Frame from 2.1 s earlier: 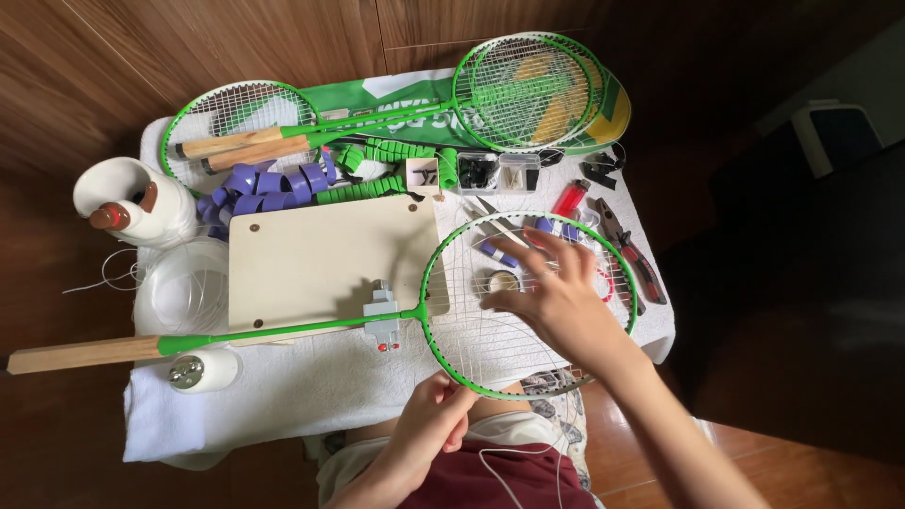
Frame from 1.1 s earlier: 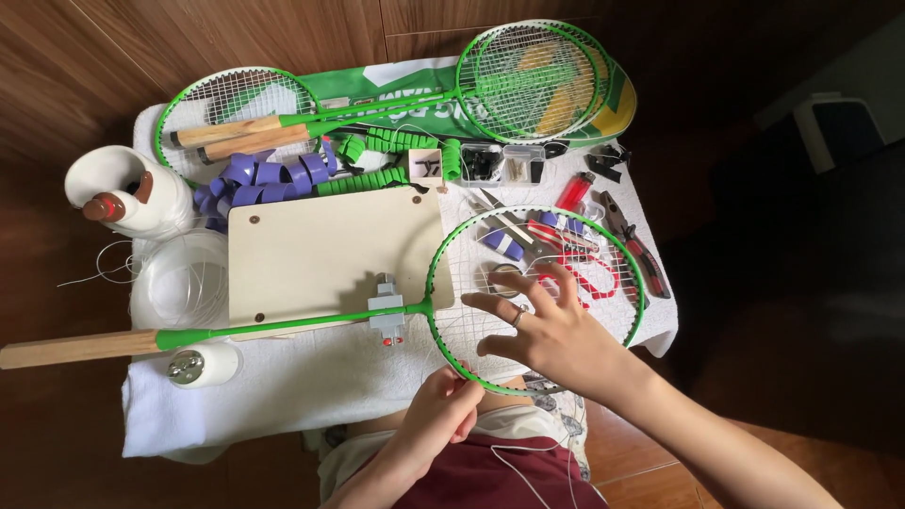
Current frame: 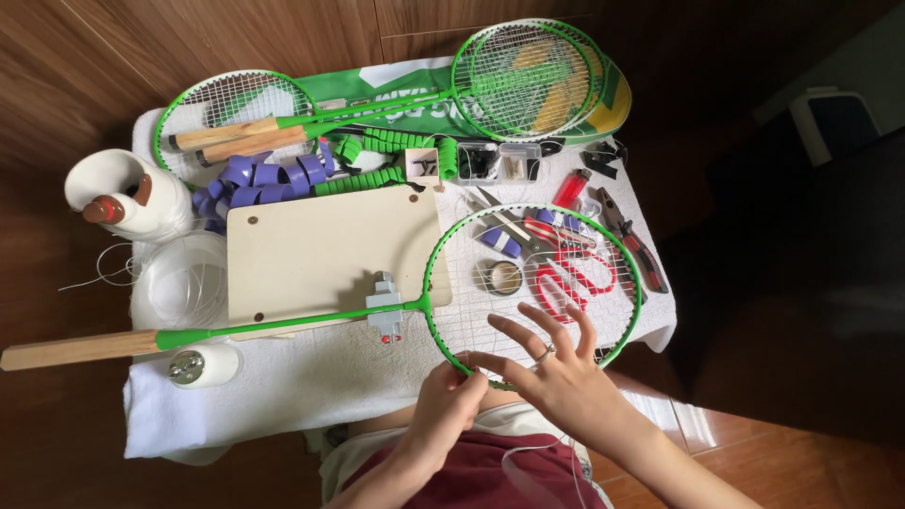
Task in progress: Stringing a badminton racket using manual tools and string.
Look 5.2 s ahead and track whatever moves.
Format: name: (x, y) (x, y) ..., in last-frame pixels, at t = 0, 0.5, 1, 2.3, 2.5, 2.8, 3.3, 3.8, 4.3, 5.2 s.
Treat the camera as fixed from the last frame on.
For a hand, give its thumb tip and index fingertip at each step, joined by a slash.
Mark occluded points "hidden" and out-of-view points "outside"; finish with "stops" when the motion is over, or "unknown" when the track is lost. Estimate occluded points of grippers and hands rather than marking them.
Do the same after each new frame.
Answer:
white racket string: (506, 452) (484, 442) (480, 450) (467, 438) (471, 447) (481, 430) (477, 433) (471, 413) (467, 408) (473, 412)
left hand: (481, 375)/(482, 385) (480, 384)/(482, 396) (471, 391)/(465, 405) (463, 396)/(486, 393) (465, 388)/(472, 407) (469, 400)/(481, 403) (448, 391)/(467, 397) (441, 387)/(445, 421) (424, 416)/(425, 441) (449, 438)/(452, 398)
right hand: (519, 380)/(475, 352) (516, 385)/(482, 357) (514, 387)/(483, 359) (516, 379)/(492, 357) (518, 377)/(495, 355) (520, 380)/(495, 359) (516, 380)/(498, 353) (515, 380)/(499, 353) (522, 378)/(504, 349) (526, 381)/(505, 348)

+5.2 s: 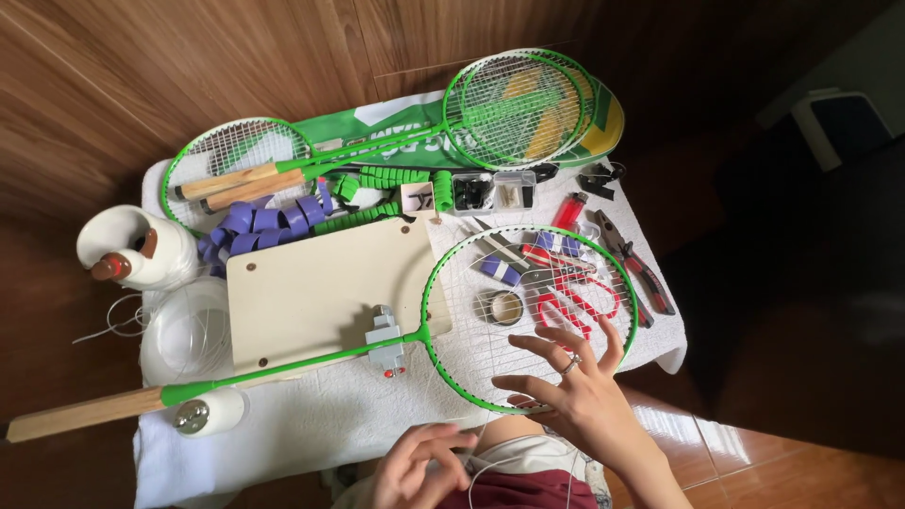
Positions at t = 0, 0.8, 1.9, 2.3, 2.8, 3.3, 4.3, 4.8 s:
white racket string: (472, 447) (452, 450) (473, 459) (456, 471) (453, 428) stops
left hand: (451, 473)/(453, 432) (407, 486)/(425, 495) (450, 388)/(472, 385) (467, 428)/(487, 415) (458, 400)/(481, 400) (454, 400)/(479, 403) (455, 400)/(481, 402) (454, 400)/(473, 403)
right hand: (523, 412)/(499, 380) (509, 426)/(486, 394) unknown

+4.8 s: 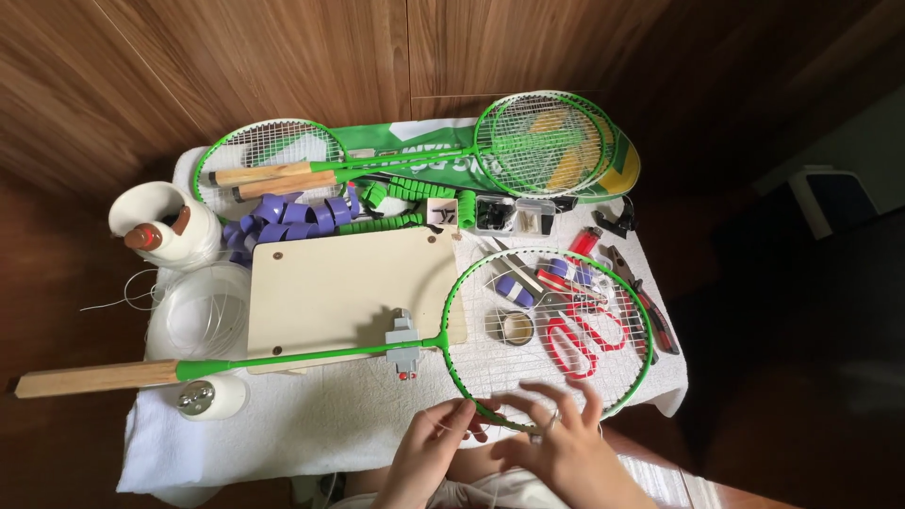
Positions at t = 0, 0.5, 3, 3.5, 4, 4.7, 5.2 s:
white racket string: (470, 433) (470, 434) hidden (471, 277) (475, 276) (477, 274) (479, 258)
right hand: (505, 465)/(498, 423) (500, 480)/(499, 441) (680, 354)/(688, 331) (656, 357)/(668, 323) (633, 349)/(657, 314) (638, 349)/(667, 314) (643, 348)/(667, 316)

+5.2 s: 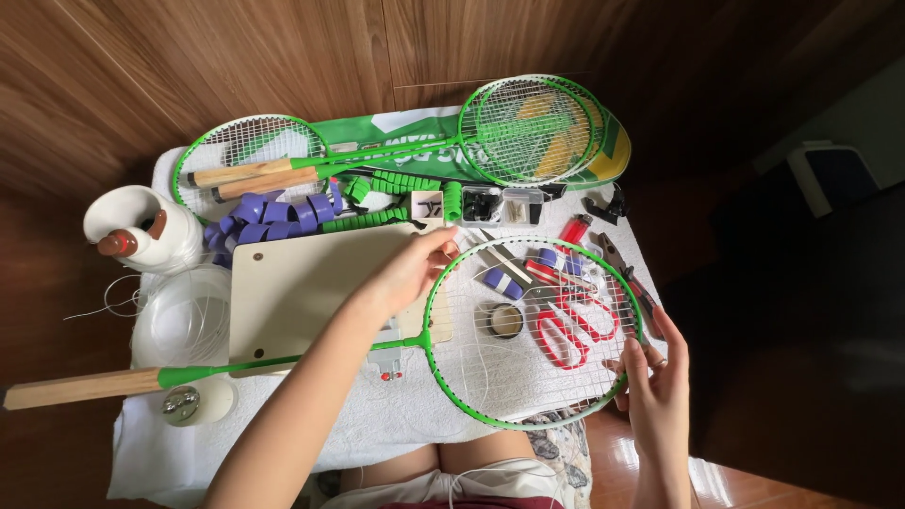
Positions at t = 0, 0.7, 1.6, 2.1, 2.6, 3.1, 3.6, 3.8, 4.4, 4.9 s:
white racket string: (464, 254) (467, 245) (441, 222) (462, 252) (467, 251) (472, 253) (463, 246) (333, 236) (317, 233) (424, 225)
left hand: (452, 230)/(450, 253) (455, 230)/(447, 259) (429, 210)/(435, 221) (458, 249)/(448, 246) (465, 251)/(455, 248) (471, 253)/(459, 252) (462, 248)/(456, 236) (419, 213)/(415, 208) (393, 207)/(397, 208) (411, 220)/(415, 220)

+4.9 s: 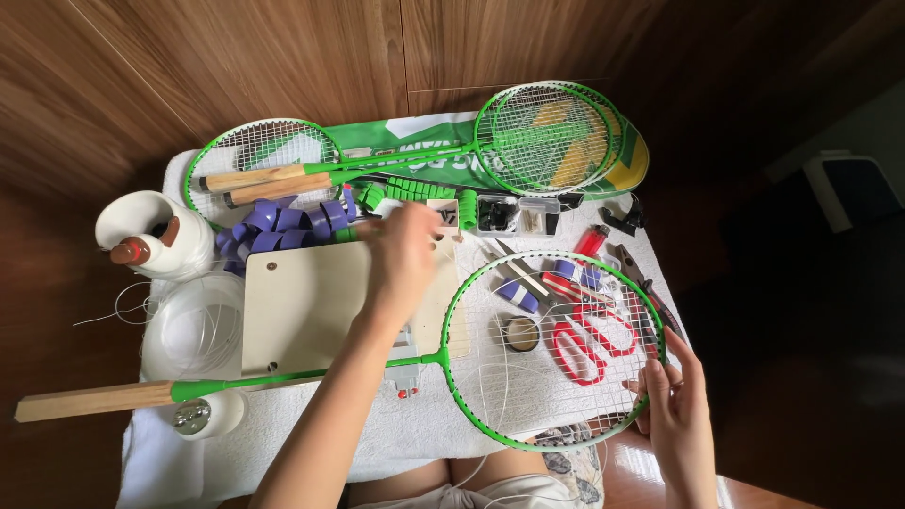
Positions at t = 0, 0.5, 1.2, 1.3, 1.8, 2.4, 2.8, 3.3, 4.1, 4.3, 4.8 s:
white racket string: (441, 233) (432, 230) (382, 240) (363, 239) (378, 228) (378, 270) (333, 230) (118, 375) (375, 286) (361, 292) (359, 279)
left hand: (428, 228)/(432, 227) (430, 225)/(432, 228) (440, 236)/(442, 234) (395, 218)/(402, 210) (428, 221)/(433, 223) (443, 236)/(455, 242) (246, 179)/(252, 189) (110, 378)/(147, 393) (341, 301)/(359, 217) (412, 390)/(423, 361) (480, 430)/(484, 427)
right hand: (650, 368)/(664, 334) (653, 368)/(666, 334) (652, 366)/(666, 332) (653, 365)/(668, 330) (652, 365)/(667, 330) (650, 367)/(664, 333) (644, 368)/(662, 332) (650, 370)/(664, 335) (644, 384)/(671, 343) (646, 392)/(668, 351) (654, 387)/(678, 348)

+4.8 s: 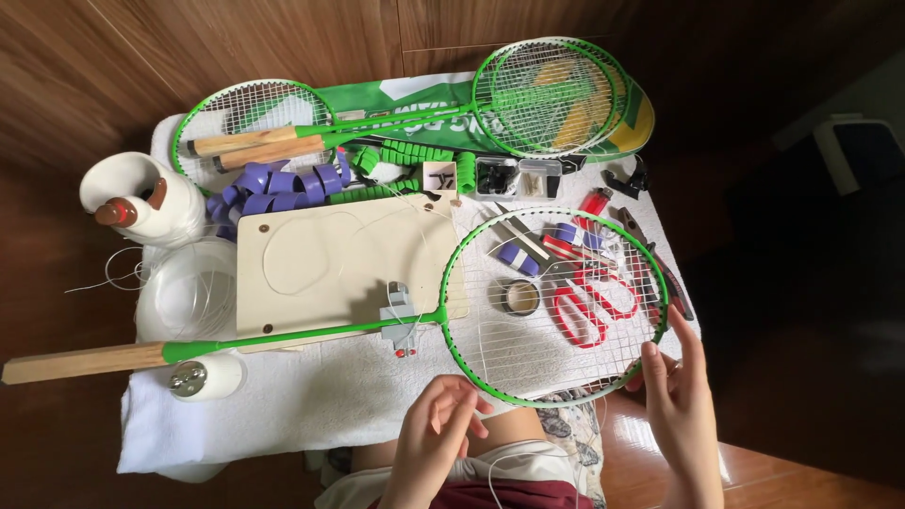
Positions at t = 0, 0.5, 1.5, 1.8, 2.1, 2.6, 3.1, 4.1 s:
left hand: (472, 396)/(477, 394) (471, 389)/(465, 394) (464, 376)/(453, 373) (472, 386)/(465, 376) (475, 386)/(466, 383) (470, 389)/(470, 405) (463, 399)/(476, 398) (456, 365)/(461, 373)
right hand: (647, 350)/(671, 312) (644, 352)/(669, 312) (640, 351)/(667, 309) (636, 350)/(667, 310) (635, 352)/(671, 308) (639, 350)/(669, 308) (639, 347)/(667, 305) (508, 367)/(465, 355)

